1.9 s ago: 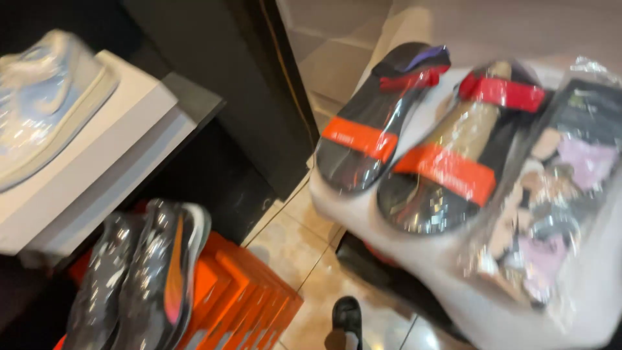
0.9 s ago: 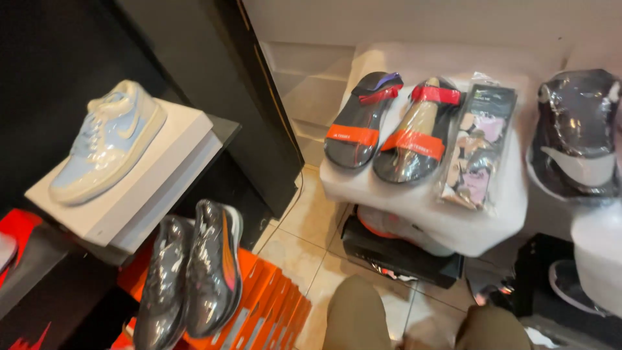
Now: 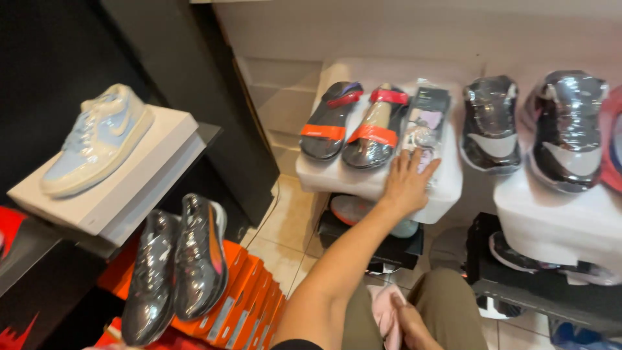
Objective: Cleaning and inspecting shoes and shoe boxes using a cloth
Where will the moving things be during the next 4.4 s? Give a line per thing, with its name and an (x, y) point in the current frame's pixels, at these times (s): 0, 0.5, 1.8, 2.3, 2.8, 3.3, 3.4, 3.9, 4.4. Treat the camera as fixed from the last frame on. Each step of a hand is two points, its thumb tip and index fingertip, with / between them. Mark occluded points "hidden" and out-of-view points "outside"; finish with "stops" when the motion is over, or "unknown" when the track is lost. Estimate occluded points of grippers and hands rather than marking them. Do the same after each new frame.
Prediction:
pink cloth: (388, 309) (385, 289) hidden hidden outside (422, 347) (417, 338) (419, 330) (427, 312)
plastic packs of camouflage head ties: (424, 131) (420, 124) (379, 292) (373, 307) (391, 321) (359, 286) (359, 279) (373, 263) (375, 251)
left hand: (421, 190)/(437, 159) (415, 160)/(417, 150) (364, 270)/(369, 252) (368, 262)/(362, 251) (380, 291)/(385, 292) (326, 265)/(346, 262) (320, 264)/(340, 259) (341, 258)/(348, 252) (329, 245)/(337, 242)
right hand: (398, 296)/(387, 304) (392, 296)/(387, 287) (391, 314)/(382, 289) (374, 298)/(367, 296) (387, 294)/(383, 301) (401, 309)/(396, 309) (419, 292)/(404, 293) (408, 281)/(412, 288) (414, 265)/(421, 270)

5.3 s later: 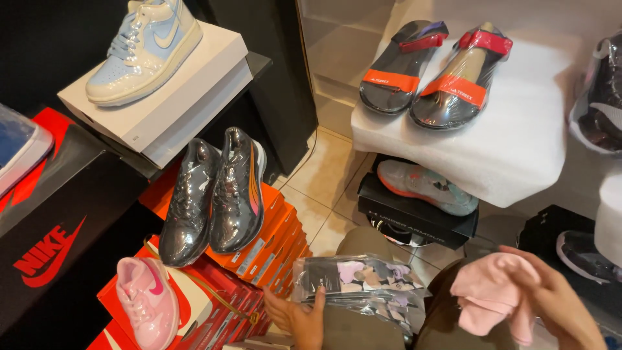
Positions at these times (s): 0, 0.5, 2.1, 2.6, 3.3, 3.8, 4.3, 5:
pink cloth: (494, 292) (452, 222) hidden hidden (488, 109) (492, 108) (499, 100) (499, 100)
plastic packs of camouflage head ties: (358, 287) (384, 283) stops
wrapped black sandal with orange, red and purple straps: (400, 68) (400, 68) (366, 294) (413, 306) hidden hidden hidden hidden
wrapped black and tan sandal with orange and red straps: (462, 79) (462, 79) hidden (419, 327) stops
wrapped black sneaker with grey toe: (599, 97) (599, 97) (599, 97) (599, 97) (599, 97) (599, 97) (599, 97) (586, 69)
left hand: (324, 290)/(270, 290) (376, 181)/(352, 160) (344, 274)/(353, 266) (342, 262)/(337, 260) (453, 273)/(451, 249) (423, 128)/(398, 153) (417, 137)/(391, 148) (589, 97)/(581, 111)
right hand: (510, 274)/(501, 252) (476, 152)/(437, 162) unknown

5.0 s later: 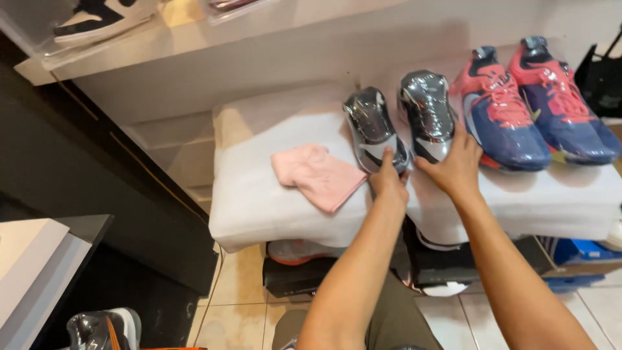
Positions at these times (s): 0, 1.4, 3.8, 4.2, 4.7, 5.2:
wrapped black sneaker with grey toe: (374, 131) outside outside outside outside outside
wrapped black sneaker with grey toe: (428, 115) hidden outside outside outside outside
left hand: (386, 149)/(390, 157) outside outside outside outside outside

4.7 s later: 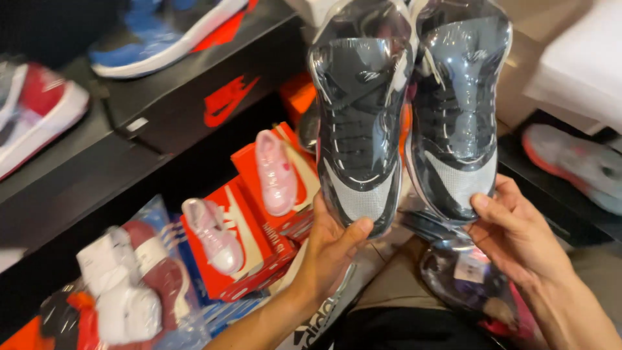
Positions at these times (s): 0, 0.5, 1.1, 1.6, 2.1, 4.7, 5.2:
wrapped black sneaker with grey toe: (362, 117) (530, 100) (347, 179) (309, 238) (320, 108) hidden (314, 123)
wrapped black sneaker with grey toe: (457, 112) outside (468, 168) (407, 188) (401, 90) (366, 107) (366, 107)
left hand: (368, 226)/(347, 175) (479, 204)/(470, 148) (305, 258)/(305, 217) (286, 319)/(283, 265) (321, 192)/(312, 161) outside outside
right hand: (480, 203)/(470, 172) outside (531, 239)/(525, 211) (476, 240)/(465, 212) (419, 158)/(425, 141) outside unknown

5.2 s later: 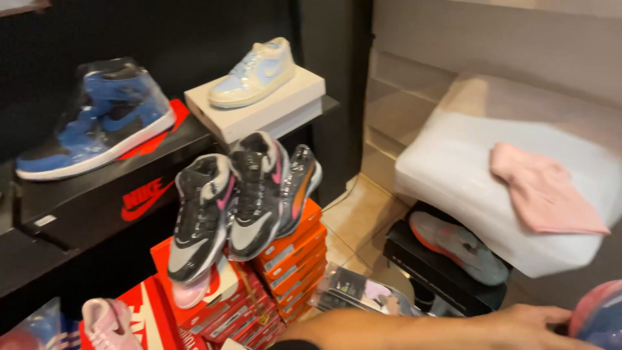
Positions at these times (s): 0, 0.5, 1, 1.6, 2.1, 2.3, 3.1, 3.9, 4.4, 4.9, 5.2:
pink cloth: (542, 191) (542, 191) (542, 191) (542, 191) (542, 191) (542, 191) (542, 191) (471, 145) (612, 193) outside outside
wrapped blue and coral sneaker: (601, 316) (273, 175) (125, 125) (142, 126) (134, 128) (118, 127) (118, 127) hidden hidden hidden hidden
wrapped blue and coral sneaker: outside (420, 152) (206, 102) (191, 108) (200, 109) (200, 126) (200, 126) (200, 126) hidden hidden hidden
left hand: outside/(589, 335) (246, 264)/(260, 232) (144, 191)/(152, 181) (161, 179)/(155, 180) (169, 194)/(117, 181) (189, 212)/(141, 189) (364, 320)/(370, 307) (444, 295)/(456, 280) (620, 254)/(603, 200) (607, 253)/(601, 215) (612, 249)/(616, 213)

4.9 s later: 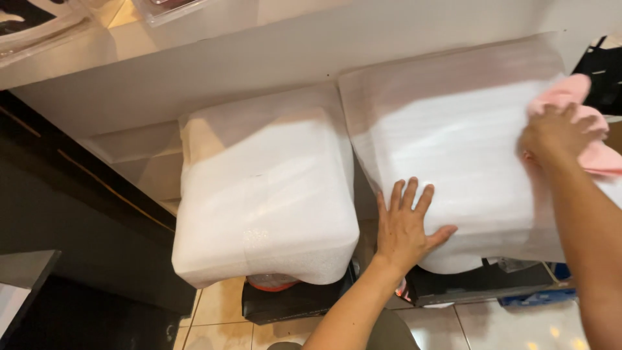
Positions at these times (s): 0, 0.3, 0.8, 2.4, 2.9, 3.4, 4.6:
pink cloth: (575, 122) (413, 104) hidden (533, 102) (393, 118) (409, 109) (525, 168)
left hand: (456, 227)/(429, 187) (457, 221)/(436, 180) (453, 218)/(432, 178) (445, 243)/(424, 189) (445, 244)/(433, 193) (375, 217)/(354, 187) (427, 157)/(421, 151)
right hand: (530, 148)/(542, 111) (390, 117)/(384, 109) unknown

